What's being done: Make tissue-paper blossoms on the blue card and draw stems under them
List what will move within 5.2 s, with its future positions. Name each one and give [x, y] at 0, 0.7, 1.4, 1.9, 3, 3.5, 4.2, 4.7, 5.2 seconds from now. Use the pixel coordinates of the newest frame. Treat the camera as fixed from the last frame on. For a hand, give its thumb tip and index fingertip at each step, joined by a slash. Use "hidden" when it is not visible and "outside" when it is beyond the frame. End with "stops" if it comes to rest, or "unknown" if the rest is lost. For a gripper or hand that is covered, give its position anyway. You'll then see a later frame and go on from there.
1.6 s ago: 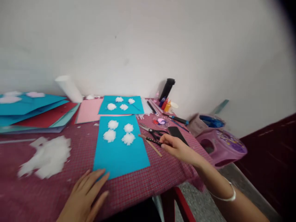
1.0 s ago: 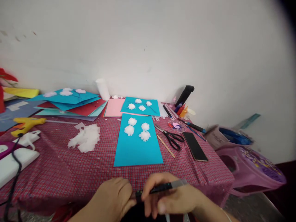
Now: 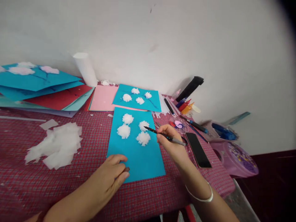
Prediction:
black brush pen with grey end: [165, 136] [170, 142] [160, 157] [162, 152] [159, 155] [156, 162] [150, 176] [149, 151] [143, 150]
small translucent pen cap: [127, 170] [116, 169] hidden hidden hidden hidden hidden hidden hidden
left hand: [126, 172]/[129, 178] [115, 172]/[118, 180] [146, 197]/[142, 190] [143, 196]/[142, 191] [145, 199]/[145, 188] [145, 203]/[144, 192] [140, 213]/[142, 194] [143, 209]/[141, 195] [143, 208]/[140, 193]
right hand: [158, 135]/[159, 134] [172, 141]/[168, 140] [155, 152]/[151, 154] [158, 148]/[155, 149] [154, 153]/[152, 153] [150, 161]/[147, 160] [145, 179]/[141, 180] [145, 151]/[141, 148] [140, 150]/[137, 148]

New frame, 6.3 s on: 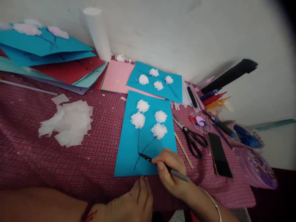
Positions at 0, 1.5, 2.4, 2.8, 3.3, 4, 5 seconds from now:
black brush pen with grey end: [163, 166] [170, 127] [169, 141] [180, 133] [165, 123] [159, 120] [159, 120]
right hand: [159, 162]/[154, 167] [169, 126]/[166, 129] [167, 137]/[166, 144] [178, 130]/[175, 132] [168, 125]/[164, 122] [160, 123]/[157, 118] [159, 123]/[156, 119]

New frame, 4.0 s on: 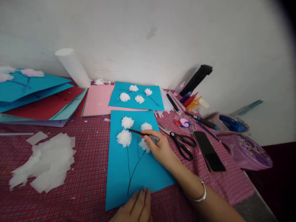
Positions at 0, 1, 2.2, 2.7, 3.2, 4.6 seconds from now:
black brush pen with grey end: [144, 134] [143, 135] [160, 131] [158, 145] [162, 138] [162, 131]
blue card with four tissue blossoms: [135, 154] [135, 154] [135, 154] [135, 154] [135, 154] [133, 148]
left hand: [152, 212]/[150, 202] [150, 214]/[149, 204] [151, 221]/[152, 216] unknown
right hand: [145, 137]/[141, 132] [144, 137]/[141, 133] [168, 127]/[163, 129] [159, 135]/[159, 142] [166, 128]/[165, 134] [168, 124]/[168, 129]

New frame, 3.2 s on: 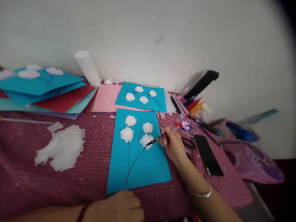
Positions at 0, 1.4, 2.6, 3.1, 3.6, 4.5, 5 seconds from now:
black brush pen with grey end: [161, 137] [162, 130] [157, 140] [170, 133] [160, 135] [160, 136] [167, 137]
blue card with four tissue blossoms: [137, 148] [134, 145] hidden [129, 136] stops
left hand: outside [119, 127]/[112, 133] unknown
right hand: [166, 128]/[164, 134] [168, 125]/[168, 130] [162, 144]/[157, 137] [171, 136]/[168, 131] [161, 137]/[157, 133] [163, 138]/[160, 134] [169, 139]/[167, 136]

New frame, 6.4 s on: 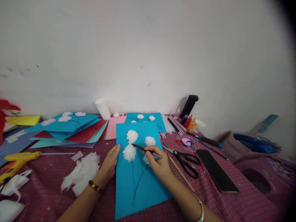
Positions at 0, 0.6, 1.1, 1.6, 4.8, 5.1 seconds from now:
black brush pen with grey end: [147, 150] [150, 151] [150, 151] [149, 152] [163, 146] [162, 146]
blue card with four tissue blossoms: [140, 165] [139, 165] [139, 164] [140, 165] [135, 158] [139, 163]
left hand: [123, 145]/[126, 144] [121, 144]/[124, 144] [121, 145]/[124, 144] [124, 145]/[127, 145] [115, 143]/[118, 144] [125, 153]/[127, 149]
right hand: [147, 152]/[144, 150] [151, 153]/[148, 151] [151, 153]/[148, 151] [150, 154]/[147, 152] [166, 145]/[163, 144] [165, 144]/[163, 144]

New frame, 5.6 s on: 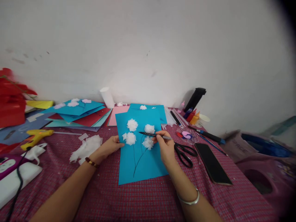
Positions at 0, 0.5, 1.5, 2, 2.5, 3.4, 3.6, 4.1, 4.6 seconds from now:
black brush pen with grey end: [155, 135] [151, 136] [148, 136] [152, 135] [152, 133] [142, 135] [142, 135] [145, 137] [147, 138]
right hand: [157, 135]/[157, 134] [153, 137]/[151, 135] [150, 136]/[148, 135] [153, 134]/[152, 133] [154, 133]/[153, 133] [143, 138]/[140, 134] [143, 137]/[140, 134] [145, 138]/[143, 136] [147, 139]/[144, 137]

